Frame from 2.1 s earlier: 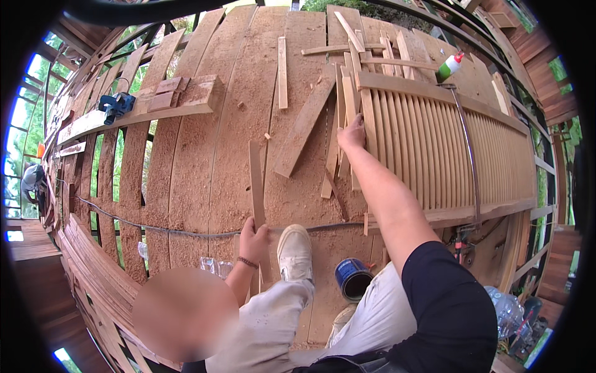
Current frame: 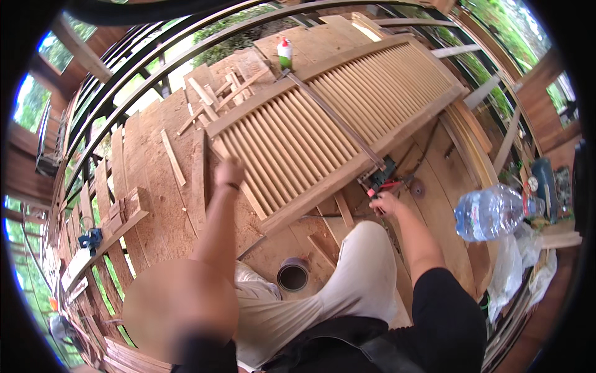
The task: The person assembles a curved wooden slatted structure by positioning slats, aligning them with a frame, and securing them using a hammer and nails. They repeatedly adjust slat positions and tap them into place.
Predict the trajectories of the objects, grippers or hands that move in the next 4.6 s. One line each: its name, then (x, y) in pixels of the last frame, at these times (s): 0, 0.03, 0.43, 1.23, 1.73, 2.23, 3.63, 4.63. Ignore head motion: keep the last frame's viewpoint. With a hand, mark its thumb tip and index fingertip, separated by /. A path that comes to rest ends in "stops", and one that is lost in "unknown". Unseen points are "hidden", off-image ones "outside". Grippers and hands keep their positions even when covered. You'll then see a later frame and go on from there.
thick wooden plank: (198, 182) (198, 182) (198, 182) (198, 182) (198, 182) (198, 182) (202, 172) (242, 166)
thin wooden slat: (238, 181) (241, 178) (231, 166) (237, 154) (236, 152) (239, 152) (234, 159) (234, 159)
long bar clamp with orange and black handle: (340, 122) (343, 123) (338, 117) (341, 110) (337, 108) (338, 107) (327, 96) (327, 96)
left hand: (242, 159)/(239, 159) (249, 169)/(244, 171) (247, 194)/(250, 204) (253, 186)/(260, 195) (239, 195)/(251, 197) (250, 191)/(258, 193) (213, 200)/(194, 198) (271, 216)/(261, 207)
right hand: (371, 205)/(374, 206) (371, 207)/(374, 207) (368, 200)/(371, 201) (363, 188)/(369, 189) (365, 193)/(370, 184) (367, 191)/(376, 188) (340, 219)/(343, 192) (274, 195)/(271, 173)

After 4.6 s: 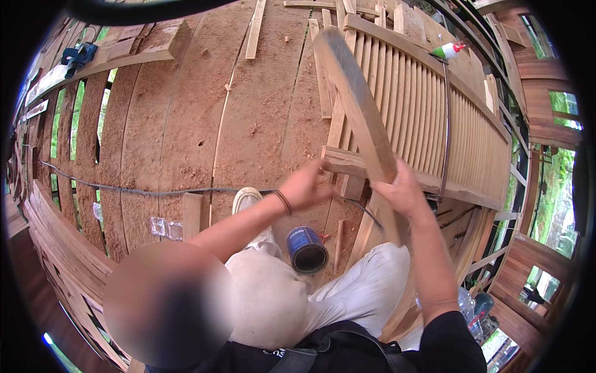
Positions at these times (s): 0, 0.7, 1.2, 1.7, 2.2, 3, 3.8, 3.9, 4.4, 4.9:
thick wooden plank: (365, 121) (381, 169) (390, 141) (394, 126) (383, 160) (403, 116) (407, 97) (405, 116) (405, 305) (409, 276)
left hand: (337, 191)/(326, 167) (250, 87)/(225, 76) (249, 87)/(225, 75) unknown
right hand: (374, 184)/(380, 154) (426, 225)/(418, 175) (440, 191)/(440, 147) (446, 178)/(444, 136) (446, 194)/(438, 152) (454, 177)/(456, 132) (448, 172)/(454, 132) (446, 190)/(457, 148) (374, 314)/(389, 316) (358, 282)/(369, 285)

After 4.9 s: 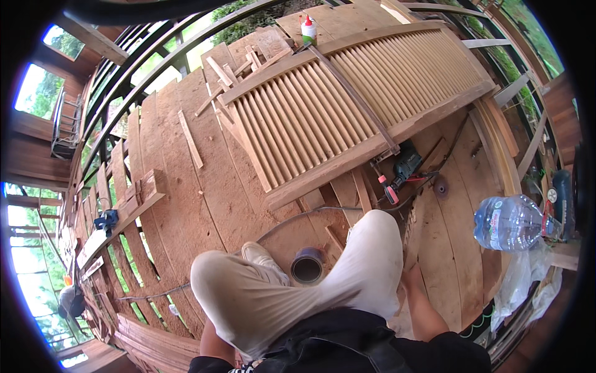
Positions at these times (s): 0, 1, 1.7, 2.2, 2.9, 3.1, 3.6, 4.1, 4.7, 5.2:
long bar clamp with orange and black handle: (358, 98) (358, 98) (358, 98) (352, 97) (345, 100) (346, 100) (341, 97) (331, 95) (320, 99) (320, 99)
left hand: (232, 267)/(235, 266) (215, 138)/(217, 136) (216, 105)/(206, 103) (251, 86)/(243, 81) (253, 87)/(242, 80) (253, 87)/(242, 78) (253, 86)/(243, 78) (243, 97)/(235, 91) (266, 185)/(266, 186) (259, 190)/(259, 189)
right hand: (398, 265)/(415, 261) (339, 201)/(347, 197) (392, 197)/(402, 188) (381, 190)/(391, 196) (371, 197)/(381, 199) (371, 197)/(381, 203) (372, 193)/(379, 196) (374, 196)/(384, 197) (368, 176)/(384, 181) (367, 174)/(381, 182)

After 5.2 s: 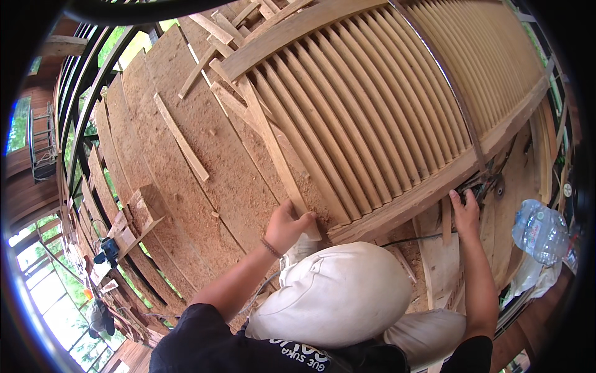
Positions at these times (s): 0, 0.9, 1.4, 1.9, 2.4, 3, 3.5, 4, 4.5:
thin wooden slat: (277, 157) (217, 136) (250, 160) stops
thin wooden slat: (296, 152) (296, 152) (296, 152) (293, 153) (234, 136) (223, 161) (223, 168) stops
thin wooden slat: (307, 145) (307, 145) (307, 145) (307, 145) (307, 145) (307, 145) (308, 142) (281, 143) (240, 130)
left hand: (311, 214)/(306, 207) (207, 201)/(206, 197) (321, 207)/(321, 201) (327, 215)/(325, 206) (227, 205)/(219, 197) (228, 224)/(226, 225) (349, 196)/(344, 192) (309, 209)/(304, 205) (227, 199)/(224, 197)

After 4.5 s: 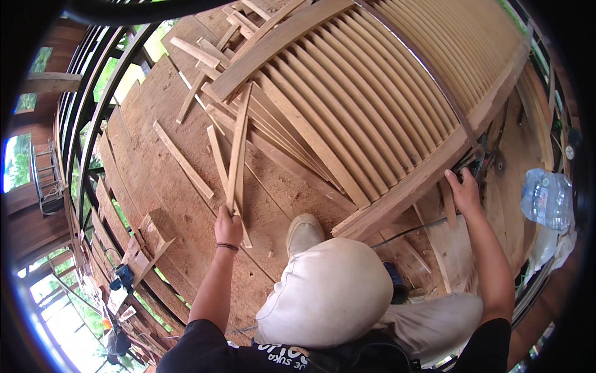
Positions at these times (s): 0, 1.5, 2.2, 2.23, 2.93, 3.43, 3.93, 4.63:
thin wooden slat: (237, 147) (247, 183) stops
long bar clamp with orange and black handle: (426, 67) (427, 73) (441, 85) (440, 84) (439, 84) (439, 84) (442, 88) (447, 93)
left hand: (233, 214)/(230, 212) (337, 197)/(340, 198) (354, 220)/(352, 214) (355, 220)/(352, 214) (357, 218)/(352, 215) (354, 213)/(351, 214) (356, 209)/(351, 213) (359, 203)/(358, 204)
right hand: (448, 170)/(457, 174) (453, 192)/(458, 189) stops

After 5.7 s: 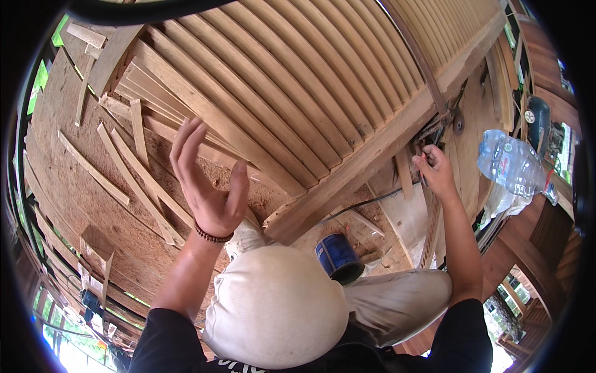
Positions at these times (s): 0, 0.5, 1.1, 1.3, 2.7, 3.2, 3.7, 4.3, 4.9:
left hand: (246, 157)/(215, 119) (327, 119)/(342, 72) unknown
right hand: (413, 157)/(419, 155) (413, 154)/(419, 157) (411, 153)/(420, 158) (412, 152)/(421, 158) (410, 148)/(421, 159) (410, 148)/(421, 159) (410, 147)/(421, 159) (409, 148)/(420, 156) (421, 147)/(427, 147)

